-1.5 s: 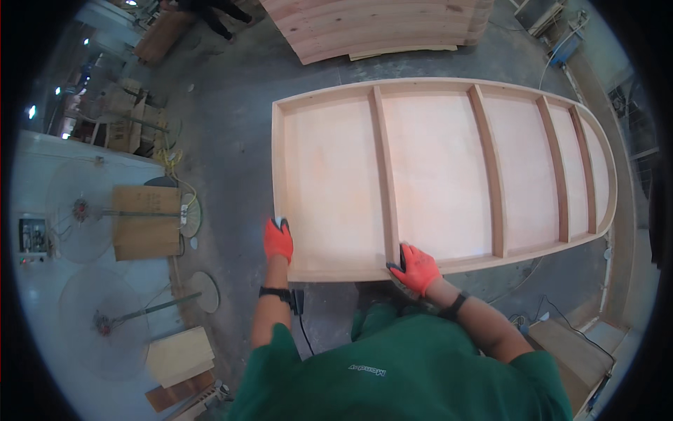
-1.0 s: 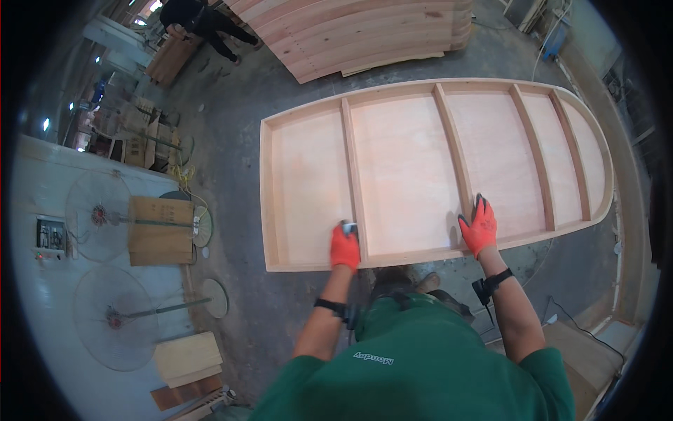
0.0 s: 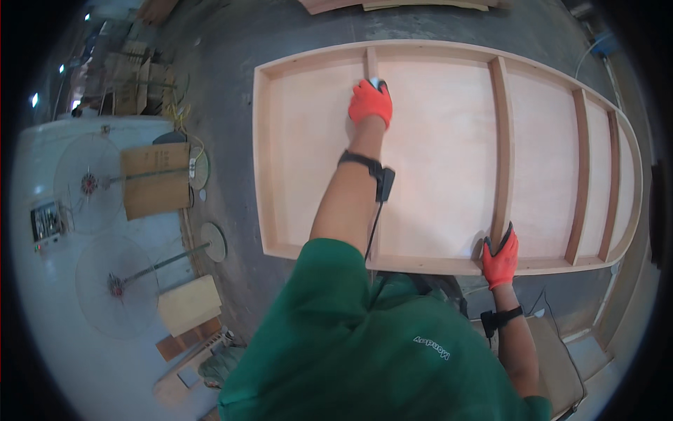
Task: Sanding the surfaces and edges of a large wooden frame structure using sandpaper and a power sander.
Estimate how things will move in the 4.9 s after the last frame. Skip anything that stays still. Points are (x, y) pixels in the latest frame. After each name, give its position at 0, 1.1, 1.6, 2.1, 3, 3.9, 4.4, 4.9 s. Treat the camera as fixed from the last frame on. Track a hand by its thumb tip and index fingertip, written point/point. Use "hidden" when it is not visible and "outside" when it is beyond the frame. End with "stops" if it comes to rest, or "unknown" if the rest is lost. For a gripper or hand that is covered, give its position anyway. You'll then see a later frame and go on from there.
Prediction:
folded light blue sandpaper: (374, 84) (492, 169) (469, 55) (472, 173) (564, 193) (563, 97) (559, 222) (599, 224)
left hand: (383, 86)/(366, 88) (499, 174)/(481, 155) (479, 58)/(460, 54) (483, 177)/(466, 170) (570, 198)/(559, 184) (569, 102)/(556, 96) (565, 227)/(553, 218) (601, 228)/(597, 213)
right hand: (489, 242)/(511, 224) (564, 241)/(580, 232) (562, 247)/(575, 237) (561, 240)/(573, 229) (596, 241)/(605, 229) (594, 245)/(601, 234) (594, 241)/(601, 226) (616, 244)/(627, 236)

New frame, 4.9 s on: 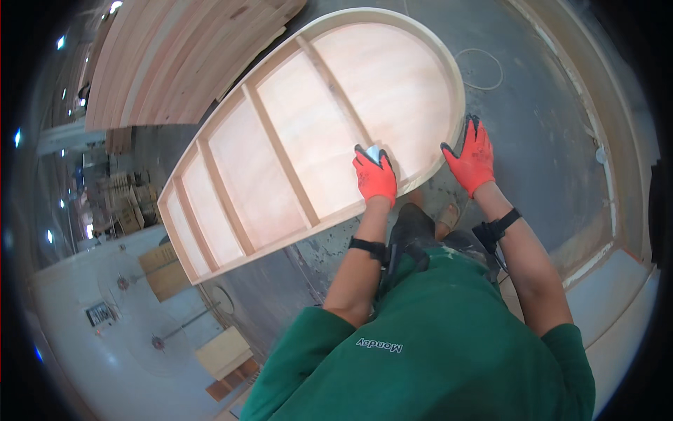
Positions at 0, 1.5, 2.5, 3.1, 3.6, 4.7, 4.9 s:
folded light blue sandpaper: (373, 154) (345, 144) (391, 157) (327, 83) (307, 73) (310, 71) (317, 63)
left hand: (381, 155)/(357, 147) (362, 143)/(347, 143) (367, 149)/(381, 157) (277, 173)/(270, 175) (283, 182)/(271, 183) (285, 180)/(272, 182) (287, 178)/(275, 181)
right hand: (447, 147)/(472, 120) (432, 148)/(449, 139) (383, 185)/(374, 145) (338, 75)/(337, 72) (320, 63)/(314, 60) (320, 58)/(317, 62) (321, 55)/(316, 56)

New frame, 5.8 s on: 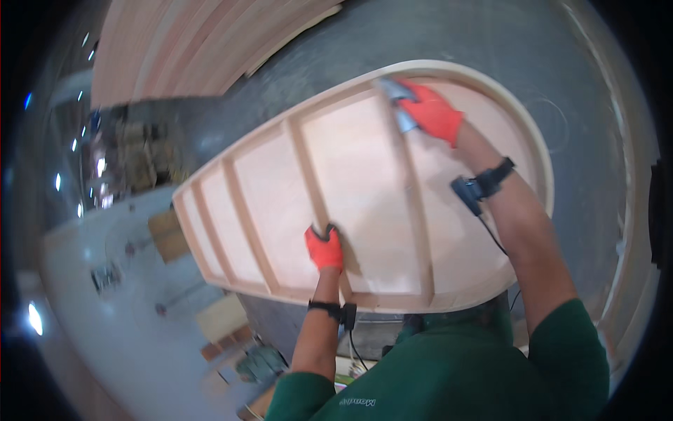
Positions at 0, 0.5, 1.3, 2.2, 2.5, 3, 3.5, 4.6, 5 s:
folded light blue sandpaper: (400, 101) (369, 100) (463, 295) (365, 364) (365, 364) hidden hidden hidden hidden
power sander with yellow pad: hidden hidden hidden (357, 363) (348, 347) (393, 350) (264, 294) (202, 249) (200, 249)
left hand: (332, 228)/(315, 225) (335, 224)/(318, 220) (322, 195)/(313, 188) (379, 278)/(379, 262) (373, 286)/(374, 272) (303, 294)/(308, 285) (209, 274)/(218, 271) (205, 255)/(213, 252) (207, 255)/(211, 252)
right hand: (398, 98)/(392, 79) (381, 123)/(365, 105) (451, 327)/(463, 310) (368, 369)/(363, 369) (341, 346)/(345, 345) (391, 351)/(400, 353) (274, 304)/(275, 284) (202, 249)/(212, 238) (201, 251)/(212, 240)

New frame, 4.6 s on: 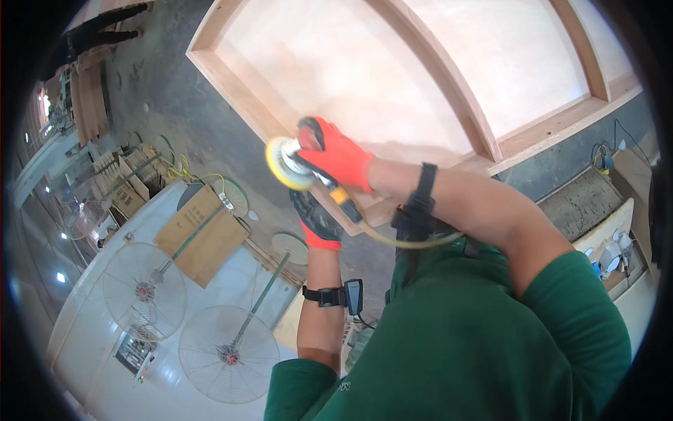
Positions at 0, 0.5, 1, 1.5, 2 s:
power sander with yellow pad: (296, 162) (293, 159) (287, 154) (283, 144) (219, 82)
left hand: (296, 189)/(316, 171) (305, 185)/(314, 171) (308, 192)/(314, 178) (313, 192)/(321, 178) (342, 196)/(328, 185)
right hand: (297, 160)/(307, 130) (301, 161)/(312, 128) (297, 160)/(304, 127) (288, 143)/(297, 117) (216, 75)/(229, 65)

